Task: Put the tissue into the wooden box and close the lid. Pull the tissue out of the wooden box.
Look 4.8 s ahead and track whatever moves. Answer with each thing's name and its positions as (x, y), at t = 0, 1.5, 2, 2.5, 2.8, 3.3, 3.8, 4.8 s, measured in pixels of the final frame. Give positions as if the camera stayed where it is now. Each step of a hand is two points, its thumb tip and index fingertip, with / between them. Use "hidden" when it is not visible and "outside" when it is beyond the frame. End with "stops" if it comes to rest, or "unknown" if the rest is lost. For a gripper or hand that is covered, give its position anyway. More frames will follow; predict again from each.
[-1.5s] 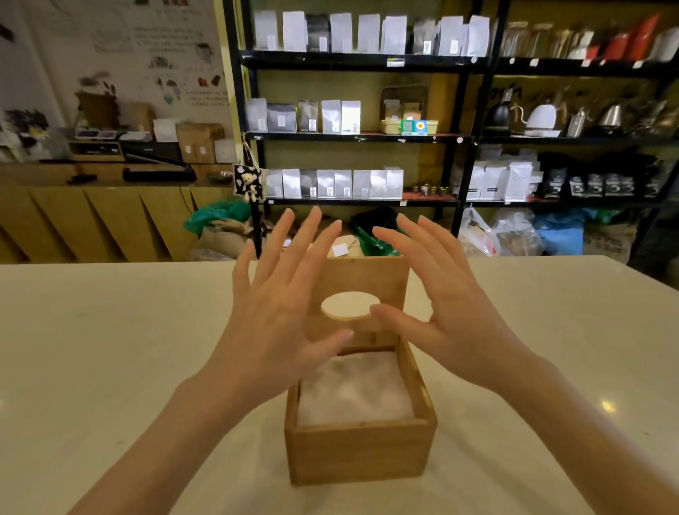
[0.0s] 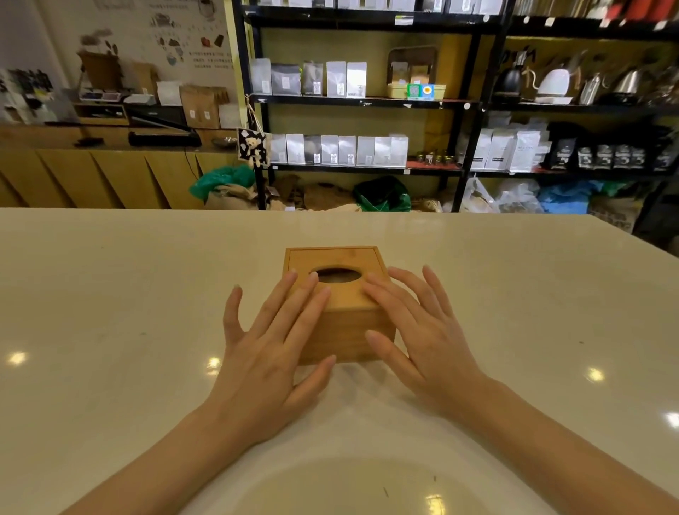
wooden tissue box with lid: (339, 305) (337, 294) (327, 281) (329, 282) (331, 286) (330, 293) stops
white tissue: hidden hidden hidden (330, 278) (329, 269) (332, 260) (331, 247) (338, 238)
left hand: (334, 352)/(327, 288) (325, 280)/(311, 228) (324, 281)/(311, 228) (321, 279)/(313, 232) (321, 280)/(311, 228) (342, 277)/(344, 266) (332, 263)/(324, 248) (312, 205)/(313, 190)
right hand: (368, 322)/(363, 282) (315, 283)/(313, 287) (312, 284)/(316, 295) (316, 270)/(320, 283) (325, 255)/(323, 262) (320, 237)/(315, 243) (331, 278)/(323, 249) (378, 230)/(370, 234)

